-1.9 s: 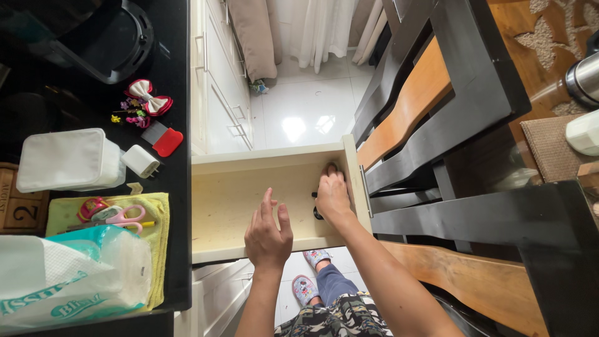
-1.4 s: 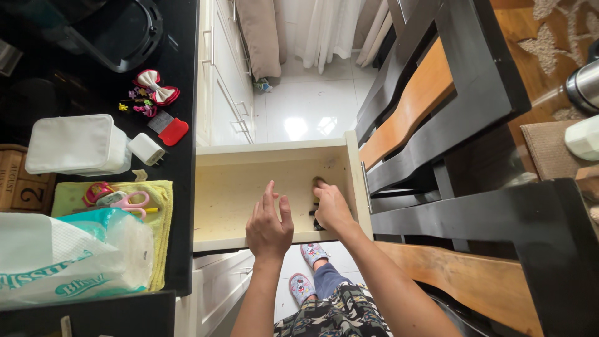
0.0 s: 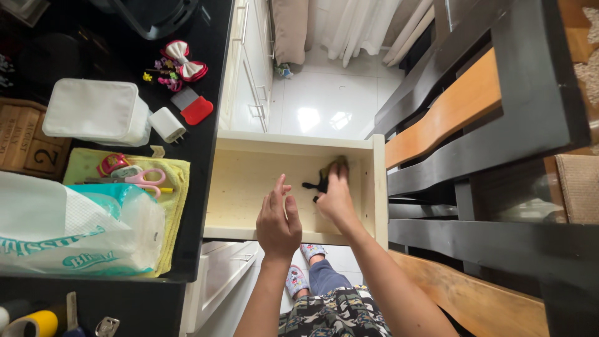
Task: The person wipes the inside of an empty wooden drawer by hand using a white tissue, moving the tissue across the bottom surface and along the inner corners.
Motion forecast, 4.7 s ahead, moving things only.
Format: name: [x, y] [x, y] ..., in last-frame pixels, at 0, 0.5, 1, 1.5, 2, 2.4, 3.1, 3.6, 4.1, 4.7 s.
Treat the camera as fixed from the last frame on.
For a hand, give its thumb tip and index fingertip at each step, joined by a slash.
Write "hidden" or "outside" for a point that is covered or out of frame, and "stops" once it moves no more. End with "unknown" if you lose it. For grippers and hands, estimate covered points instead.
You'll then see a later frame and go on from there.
olive-green and black cleaning cloth: [328, 175] [273, 180] [304, 179] [263, 170] [231, 198] [240, 189] [253, 174] [276, 211] [331, 205] [329, 176]
left hand: [289, 197]/[283, 176] [284, 196]/[277, 176] [264, 196]/[260, 176] [251, 203]/[250, 185] [250, 199]/[247, 182] [224, 217]/[226, 194] [227, 224]/[226, 201] [232, 211]/[230, 195] [251, 167]/[244, 155] [296, 151]/[283, 134]
right hand: [320, 193]/[337, 162] [274, 205]/[274, 202] [316, 192]/[308, 168] [270, 194]/[268, 164] [244, 197]/[222, 187] [228, 164]/[213, 162] [236, 216]/[228, 210] [285, 215]/[258, 224] [350, 198]/[326, 214] [341, 192]/[326, 166]

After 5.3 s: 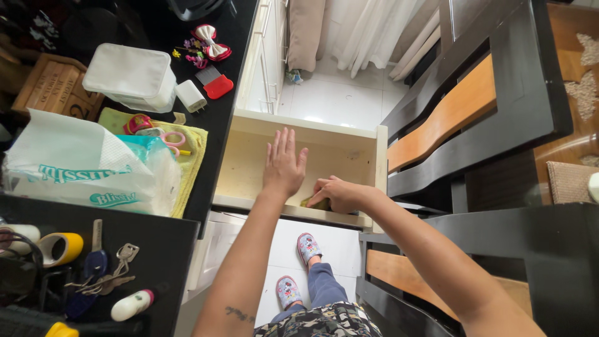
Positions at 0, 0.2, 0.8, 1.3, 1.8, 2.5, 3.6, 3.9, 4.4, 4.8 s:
olive-green and black cleaning cloth: [316, 203] [337, 206] [351, 191] [361, 181] [381, 214] [344, 180] hidden hidden [377, 187] [369, 187]
left hand: [305, 150]/[289, 130] [309, 162]/[294, 142] [304, 169]/[296, 151] [300, 166]/[295, 150] [302, 166]/[295, 151] [301, 168]/[296, 152] [298, 169]/[297, 156] [298, 169]/[298, 157] [303, 173]/[303, 160] [311, 185]/[312, 172]
right hand: [338, 203]/[309, 209] [348, 202]/[324, 213] [341, 198]/[339, 191] [349, 199]/[345, 188] [381, 210]/[376, 200] [343, 194]/[342, 171] [352, 201]/[348, 199] [356, 203]/[346, 198] [386, 190]/[374, 187] [363, 192]/[368, 182]

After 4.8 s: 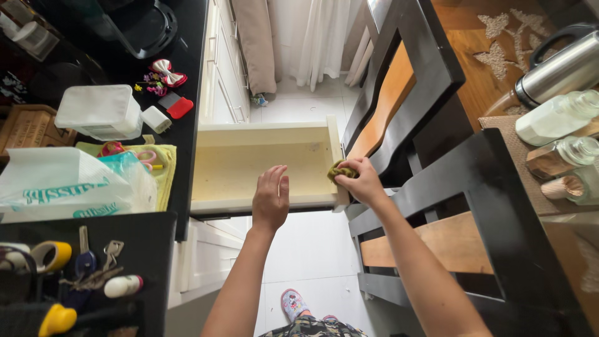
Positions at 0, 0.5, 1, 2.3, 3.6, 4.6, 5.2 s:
olive-green and black cleaning cloth: [342, 172] [352, 231] [364, 274] outside outside outside outside
left hand: [285, 178]/[285, 168] [310, 209]/[309, 198] [330, 264]/[326, 245] outside outside outside outside
right hand: [337, 178]/[340, 169] [347, 230]/[345, 225] [354, 269]/[352, 261] outside outside outside outside

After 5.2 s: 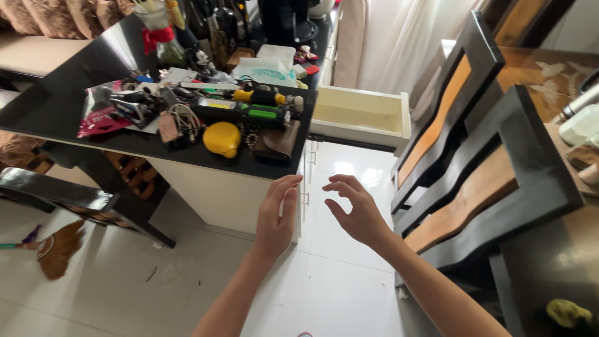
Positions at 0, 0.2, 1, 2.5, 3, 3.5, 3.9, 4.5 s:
white tissue sheet: [264, 68] [264, 68] [264, 68] [264, 68] [264, 68] [264, 68] [264, 63] [271, 33]
left hand: [292, 190]/[300, 178] [267, 180]/[274, 168] [271, 126]/[266, 115] [276, 112]/[271, 97] [279, 88]/[275, 76] [293, 60]/[287, 51] [287, 49]/[278, 46] [295, 40]/[285, 38]
right hand: [325, 204]/[324, 191] [308, 190]/[310, 172] [277, 129]/[281, 104] [295, 127]/[289, 110] [323, 96]/[318, 84] [326, 66]/[321, 67] [291, 73]/[284, 61] [304, 44]/[296, 28]

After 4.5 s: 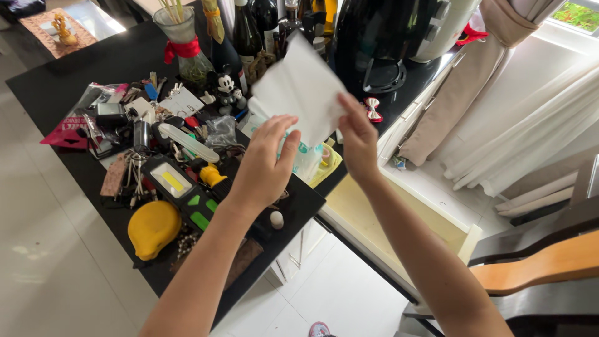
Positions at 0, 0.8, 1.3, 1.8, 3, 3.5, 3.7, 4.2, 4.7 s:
white tissue sheet: [299, 92] [380, 156] [395, 199] [398, 225] [391, 222] [381, 214] [376, 209] hidden hidden
left hand: [297, 134]/[295, 119] [394, 174]/[397, 163] [386, 191]/[385, 186] [378, 211]/[375, 211] [352, 200]/[357, 195] [357, 198]/[361, 188] [357, 197]/[362, 187] [358, 196]/[363, 183] [361, 192]/[367, 180]
right hand: [342, 120]/[340, 96] [402, 187]/[411, 174] [413, 234]/[403, 212] [422, 236]/[417, 224] [370, 236]/[367, 212] [356, 220]/[357, 199] [353, 208]/[350, 187] [336, 201]/[334, 197] [328, 193]/[328, 192]

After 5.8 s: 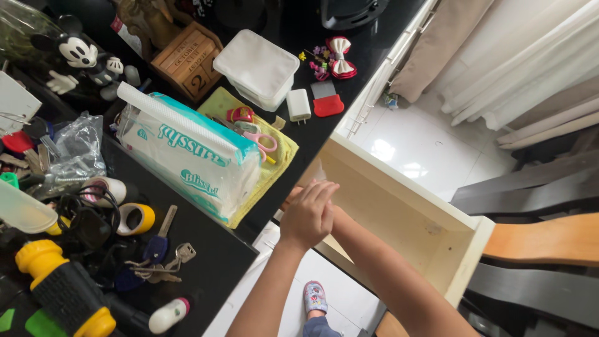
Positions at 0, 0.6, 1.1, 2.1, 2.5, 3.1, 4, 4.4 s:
white tissue sheet: [316, 174] [340, 209] [366, 246] [362, 231] [364, 221] [344, 206] [333, 183] [328, 174]
right hand: [285, 207]/[287, 209] [304, 224]/[297, 220] [336, 249]/[327, 245] [373, 220]/[368, 213] [358, 239]/[350, 213] [319, 226]/[309, 212] [298, 176]/[301, 152] [322, 198]/[334, 166]

